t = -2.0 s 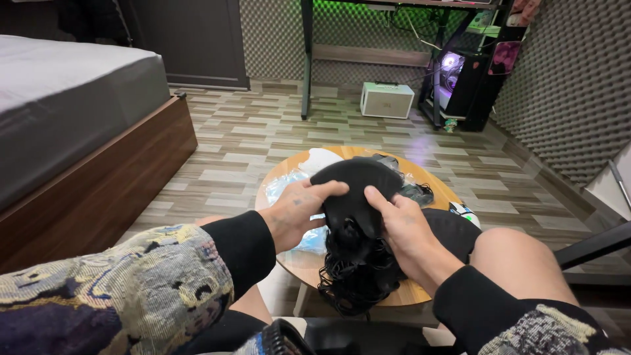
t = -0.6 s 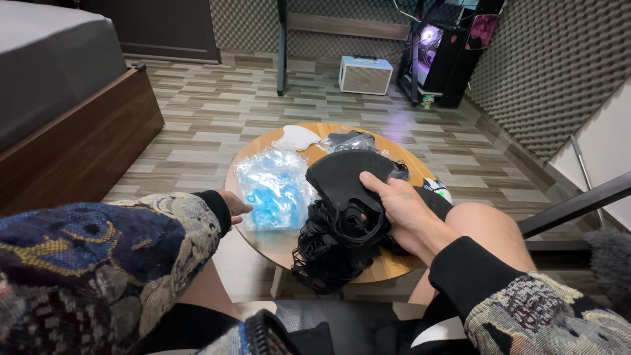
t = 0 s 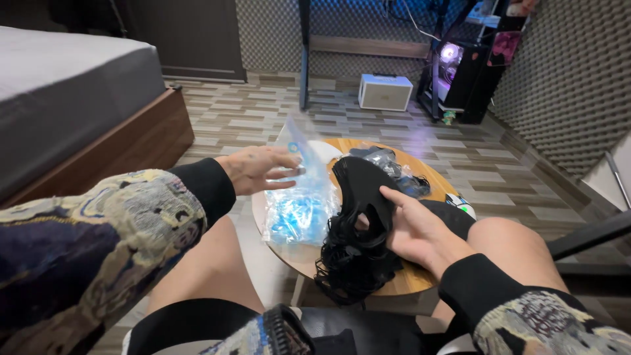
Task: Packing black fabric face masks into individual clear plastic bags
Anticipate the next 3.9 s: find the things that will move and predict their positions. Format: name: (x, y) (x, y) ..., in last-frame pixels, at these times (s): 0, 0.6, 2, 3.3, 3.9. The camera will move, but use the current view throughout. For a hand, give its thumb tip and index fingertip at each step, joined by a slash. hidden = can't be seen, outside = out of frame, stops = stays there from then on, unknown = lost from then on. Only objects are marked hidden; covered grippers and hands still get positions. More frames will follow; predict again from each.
stack of black face masks: (363, 192) (346, 220) (363, 211) (353, 166) (318, 166)
clear plastic bag: (301, 163) (309, 183) (352, 219) (354, 162) (313, 158)
left hand: (300, 167)/(293, 155) (304, 167)/(302, 169) (359, 192)/(360, 182) (368, 157)/(352, 161) (318, 154)/(316, 159)
right hand: (377, 188)/(364, 200) (352, 208)/(351, 208) (382, 201)/(380, 205) (378, 159)/(375, 164) (382, 198)/(357, 214)

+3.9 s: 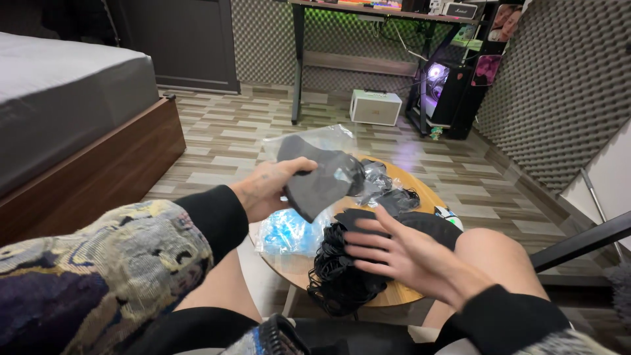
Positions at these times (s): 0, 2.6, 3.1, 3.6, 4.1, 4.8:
stack of black face masks: (317, 177) (368, 174) stops
clear plastic bag: (314, 170) (367, 174) stops
left hand: (318, 165)/(316, 171) (285, 172)/(278, 176) (287, 174)/(279, 178) (273, 130)/(255, 162) (320, 166)/(309, 175) (319, 197)/(305, 190)

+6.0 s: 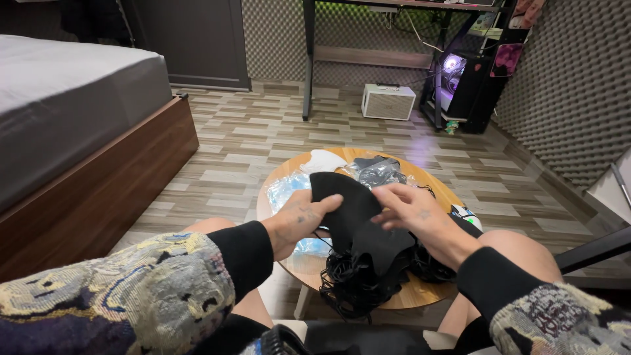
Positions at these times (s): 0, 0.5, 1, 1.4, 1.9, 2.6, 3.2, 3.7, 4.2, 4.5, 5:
black fabric face mask: (343, 202) (338, 202) (334, 199) (337, 203) (353, 207) (360, 208) (334, 192) (338, 193) (338, 195) (335, 195) (351, 203)
black fabric face mask: (381, 245) (379, 236) (386, 228) (383, 239) (359, 208) (362, 208) hidden hidden hidden hidden hidden
black fabric face mask: hidden hidden hidden hidden hidden hidden hidden (378, 226) (380, 232) (397, 226) (364, 209)
left hand: (346, 192)/(338, 201) (338, 195)/(332, 206) (332, 195)/(329, 201) (336, 175)/(326, 198) (354, 192)/(349, 199) (342, 159)/(349, 164) (330, 184)/(326, 194) (327, 188)/(326, 196) (328, 190)/(328, 198) (325, 188)/(325, 197) (352, 199)/(351, 207)
right hand: (375, 189)/(369, 195) (390, 236)/(400, 219) (403, 212)/(405, 211) (400, 217)/(399, 225) (370, 188)/(376, 185) (380, 195)/(370, 195) (383, 222)/(385, 218) (381, 233)/(381, 239) (388, 240)/(400, 217) (411, 207)/(408, 209) (368, 192)/(367, 189)

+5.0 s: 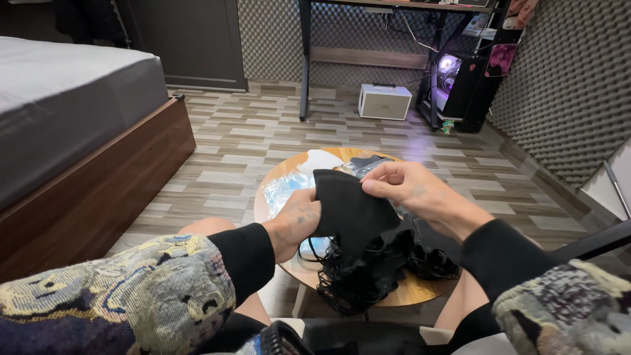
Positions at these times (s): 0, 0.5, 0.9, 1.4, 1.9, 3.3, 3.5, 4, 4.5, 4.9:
black fabric face mask: (343, 200) (353, 200) (353, 202) (355, 200) (334, 187) (326, 184) (324, 184) (341, 193) (351, 195) (360, 197)
black fabric face mask: hidden hidden hidden hidden hidden (382, 218) (403, 209) (354, 197) (357, 197) hidden
left hand: (345, 197)/(345, 205) (348, 164)/(353, 197) (338, 166)/(337, 176) (324, 150)/(343, 164) (327, 174)/(324, 184) (317, 172)/(314, 180) (319, 170)/(313, 182) (329, 182)/(329, 200) (346, 152)/(350, 188) (339, 151)/(343, 165)
right hand: (360, 190)/(360, 187) (366, 185)/(374, 185) (371, 181)/(365, 189) (368, 181)/(360, 190) (373, 192)/(374, 206) (400, 197)/(397, 195) (415, 189)/(410, 188) (367, 173)/(369, 176) (362, 177)/(367, 174) (381, 173)/(376, 191)

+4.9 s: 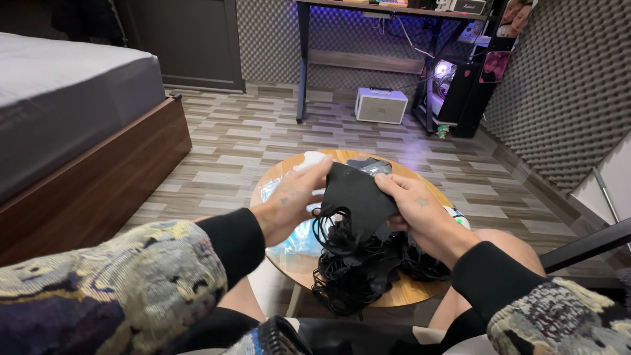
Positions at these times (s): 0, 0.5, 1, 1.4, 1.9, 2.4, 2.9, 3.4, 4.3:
black fabric face mask: (356, 199) (360, 199) (347, 196) (340, 187) (338, 191) (340, 190) (330, 189) (345, 195) (360, 192)
black fabric face mask: hidden hidden hidden hidden (368, 232) (374, 233) (406, 244) (359, 199) hidden
left hand: (335, 153)/(339, 168) (335, 149)/(342, 157) (347, 191)/(343, 201) (338, 182)/(338, 191) (338, 185)/(333, 195) (338, 184)/(333, 196) (326, 188)/(336, 191) (362, 192)/(357, 203) (326, 147)/(332, 152)
right hand: (376, 176)/(371, 194) (372, 184)/(366, 199) (396, 178)/(380, 198) (358, 228)/(367, 219) (369, 219)/(378, 214) (373, 235)/(387, 214) (401, 215)/(405, 227) (356, 171)/(361, 174) (377, 170)/(371, 184)

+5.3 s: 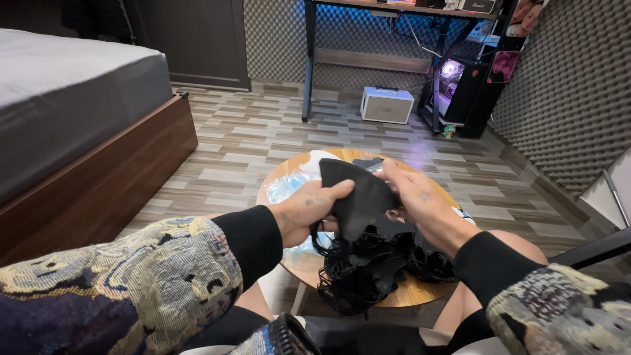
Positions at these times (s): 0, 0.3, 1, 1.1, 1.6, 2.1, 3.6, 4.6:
black fabric face mask: (357, 193) (343, 186) (342, 189) (342, 189) (341, 192) (340, 195) (360, 193) (332, 182)
black fabric face mask: hidden hidden (370, 230) (372, 231) (380, 231) (396, 264) (363, 195) hidden
left hand: (357, 182)/(351, 196) (338, 172)/(335, 184) (341, 175)/(335, 189) (341, 175)/(336, 189) (338, 177)/(332, 191) (337, 180)/(334, 194) (340, 152)/(343, 164) (328, 177)/(328, 184)
right hand: (382, 163)/(371, 180) (362, 237)/(368, 226) (369, 224)/(372, 225) (380, 227)/(384, 219) (390, 233)/(399, 221) (405, 263)/(413, 261) (380, 172)/(381, 190) (373, 213)/(381, 211)

